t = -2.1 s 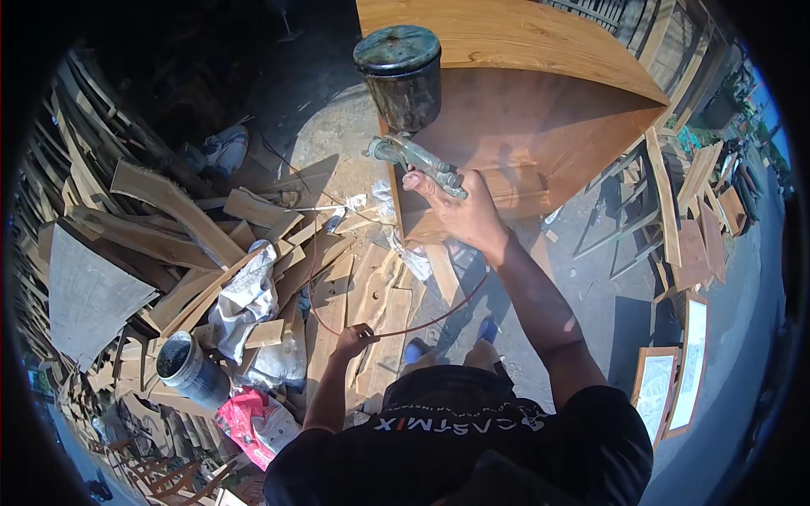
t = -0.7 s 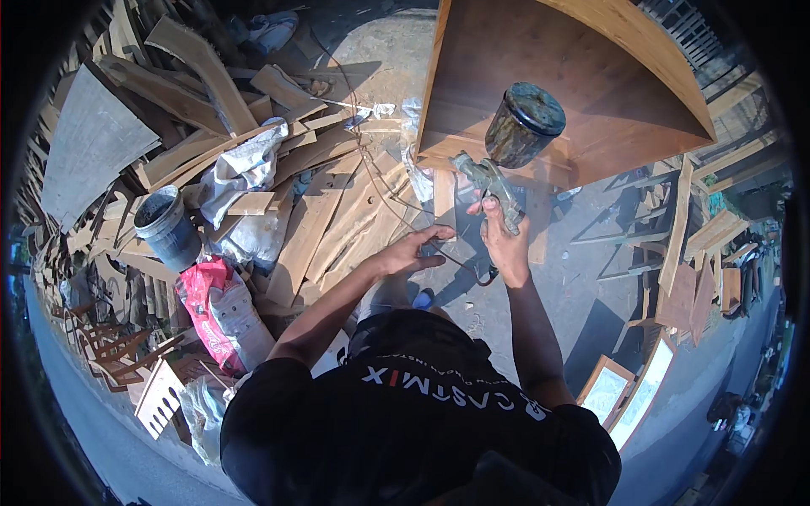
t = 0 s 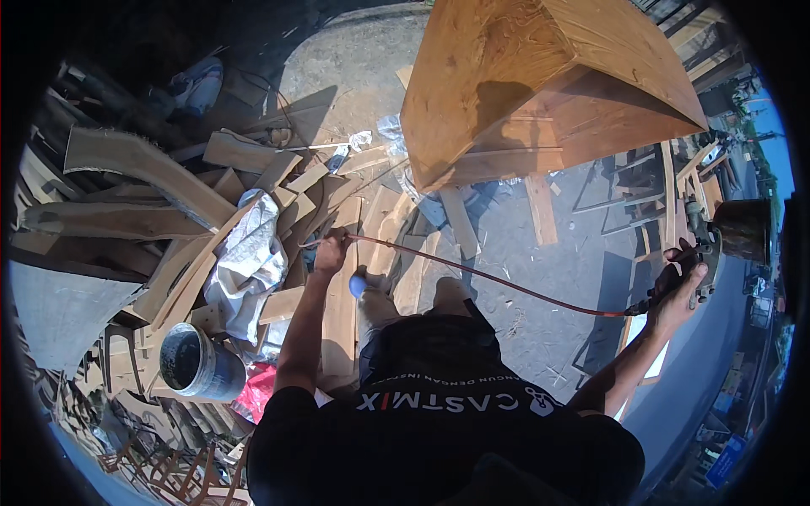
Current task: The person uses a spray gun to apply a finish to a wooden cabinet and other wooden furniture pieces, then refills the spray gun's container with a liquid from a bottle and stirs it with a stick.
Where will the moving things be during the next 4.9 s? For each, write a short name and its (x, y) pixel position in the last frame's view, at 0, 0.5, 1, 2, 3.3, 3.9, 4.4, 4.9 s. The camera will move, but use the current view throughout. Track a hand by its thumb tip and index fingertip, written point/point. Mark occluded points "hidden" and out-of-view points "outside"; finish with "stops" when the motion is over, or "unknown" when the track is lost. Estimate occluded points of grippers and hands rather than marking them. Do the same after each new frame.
spray gun with dark cup: (719, 240) (673, 274) (656, 277) outside outside outside (384, 24) (374, 86)
orange air hose: (487, 277) (450, 201) (387, 141) (348, 69) (354, 77) (375, 36) (362, 30) (358, 39)
left hand: (352, 237)/(347, 236) (396, 69)/(396, 66) (291, 5)/(295, 10) outside (415, 1)/(415, 4) outside outside (346, 2)/(349, 3)
right hand: (702, 261)/(684, 239) (653, 275)/(639, 267) (637, 255)/(621, 265) outside outside outside (379, 14)/(367, 19) (375, 73)/(369, 77)

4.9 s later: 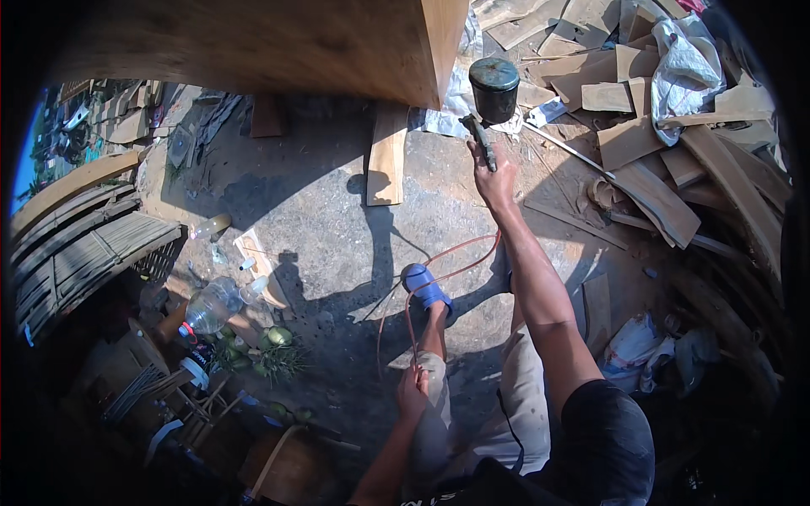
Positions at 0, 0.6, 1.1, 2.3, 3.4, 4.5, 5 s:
spray gun with dark cup: (489, 116) (483, 114) (574, 12) outside (496, 77) hidden hidden
orange air hose: (437, 280) (445, 275) (495, 259) (524, 234) (524, 258) (556, 204) (576, 135)
left hand: (424, 373)/(418, 368) (427, 369)/(418, 363) (447, 353)/(437, 346) (489, 357)/(478, 349) (541, 353)/(531, 350) (546, 339)/(533, 332) (558, 322)/(542, 312)
right hand: (469, 147)/(480, 152) (473, 136)/(481, 143) (575, 61)/(570, 64) outside/(601, 1) (494, 98)/(504, 103) outside unknown

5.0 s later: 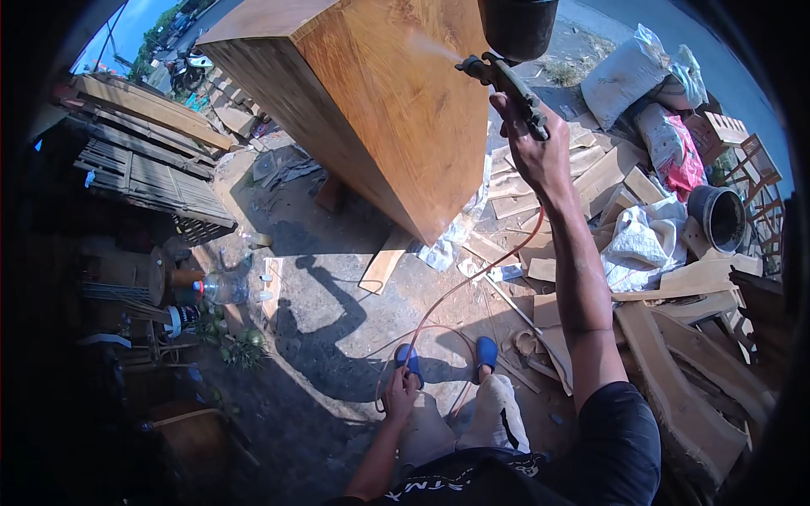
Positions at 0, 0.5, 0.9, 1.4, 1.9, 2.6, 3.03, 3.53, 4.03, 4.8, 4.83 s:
spray gun with dark cup: (510, 61) (520, 74) (502, 146) (505, 166) (536, 90) (552, 18) (532, 113) (517, 164) (502, 198) stops
orange air hose: (462, 283) (470, 297) (452, 313) (458, 337) (496, 295) (500, 238) (495, 280) (484, 300) (475, 308) stops
left hand: (412, 375)/(406, 367) (392, 374)/(385, 366) (381, 366)/(376, 357) (389, 369)/(385, 363) (424, 355)/(417, 349) (432, 340)/(425, 333) (441, 352)/(435, 346) (451, 359)/(444, 354) (453, 363)/(445, 358) (463, 372)/(455, 367) (463, 372)/(455, 367)
right hand: (493, 103)/(499, 100) (504, 108)/(514, 121) (491, 168)/(501, 178) (494, 185)/(502, 193) (530, 114)/(532, 117) (544, 40)/(543, 47) (525, 133)/(529, 141) (511, 179)/(515, 185) (495, 211)/(500, 216) stops

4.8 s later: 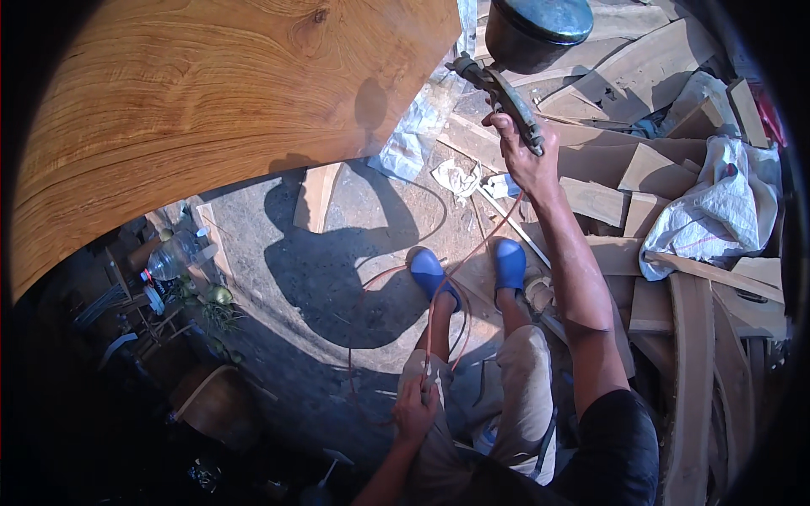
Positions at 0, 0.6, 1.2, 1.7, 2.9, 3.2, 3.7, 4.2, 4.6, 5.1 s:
spray gun with dark cup: (516, 68) (492, 80) hidden hidden hidden hidden (246, 295) (364, 209) (342, 182) (357, 199)
orange air hose: (456, 275) (468, 286) (476, 282) (523, 233) (329, 375) (286, 358) (271, 329) (268, 295) (243, 272) (252, 279)
left hand: (434, 387)/(423, 377) (439, 384)/(429, 372) (404, 395)/(392, 379) (375, 415)/(359, 396) (241, 374)/(238, 366) (219, 358)/(220, 351) (229, 358)/(229, 353) (223, 321)/(224, 315) (228, 285)/(226, 279) (235, 255)/(236, 248)

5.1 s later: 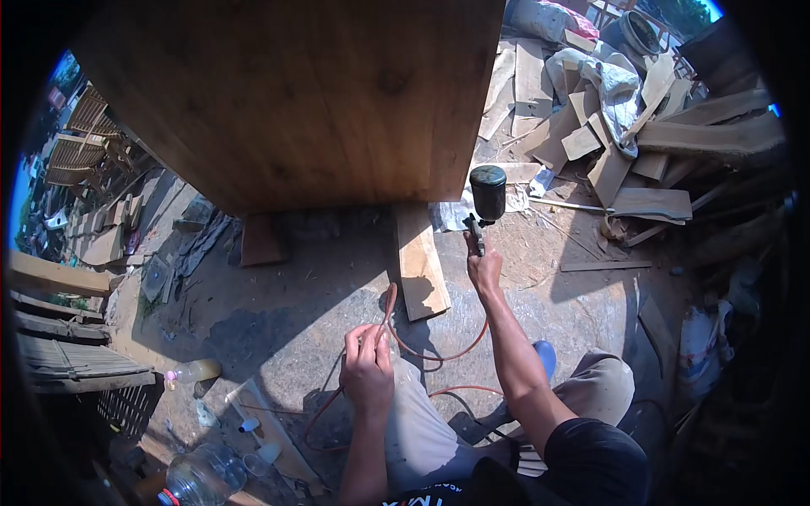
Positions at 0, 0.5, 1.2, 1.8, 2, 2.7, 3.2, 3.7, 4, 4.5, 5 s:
spray gun with dark cup: (483, 213) (564, 30) (552, 11) outside (519, 93) (465, 210) (478, 112) hidden hidden hidden (471, 107)
orange air hose: (430, 358) (475, 276) (535, 205) (457, 288) (440, 317) (418, 358) (433, 312) (492, 256) (516, 199) (494, 231) (433, 315)
left hand: (385, 337)/(381, 326) (397, 312)/(396, 303) (400, 335)/(397, 326) (340, 349)/(338, 341) (347, 351)/(344, 343) (358, 372)/(354, 362) (365, 355)/(363, 346) (362, 346)/(357, 336) (366, 345)/(361, 336) (356, 344)/(352, 335) (368, 348)/(366, 339)
right hand: (470, 241)/(478, 241) (546, 76)/(555, 84) unknown

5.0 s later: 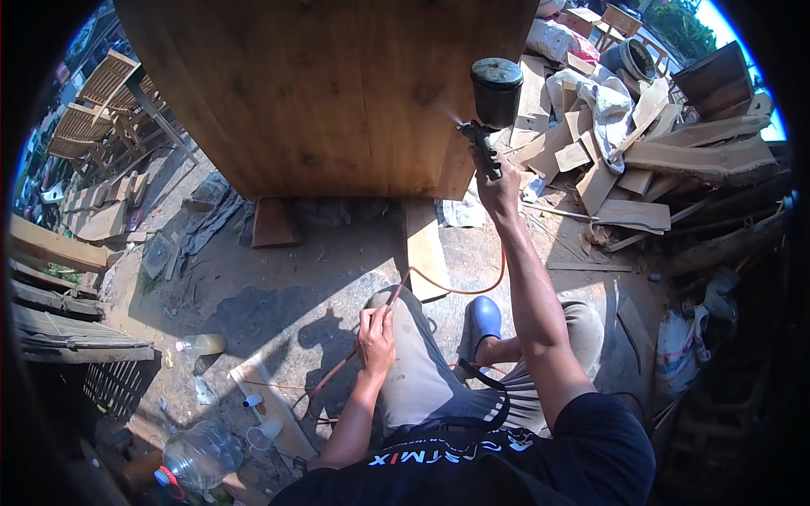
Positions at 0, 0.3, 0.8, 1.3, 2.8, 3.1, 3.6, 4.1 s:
spray gun with dark cup: (490, 121) (457, 184) (441, 187) (493, 11) (463, 30) (443, 123) (422, 193) (413, 119)
orange air hose: (445, 288) (431, 317) (429, 329) (462, 259) (448, 262) (431, 292) (388, 302) (420, 282)
left hand: (388, 315)/(386, 308) (385, 327)/(381, 318) (382, 334)/(377, 326) (390, 314)/(387, 307) (380, 318)/(376, 311) (380, 325)/(377, 318) (381, 342)/(376, 334) (381, 334)/(378, 327)
right hand: (470, 154)/(478, 159) (448, 212)/(457, 216) (437, 212)/(446, 217) (482, 51)/(493, 54) (450, 70)/(465, 79) (431, 156)/(446, 165) (423, 223)/(431, 224) (413, 152)/(431, 157)

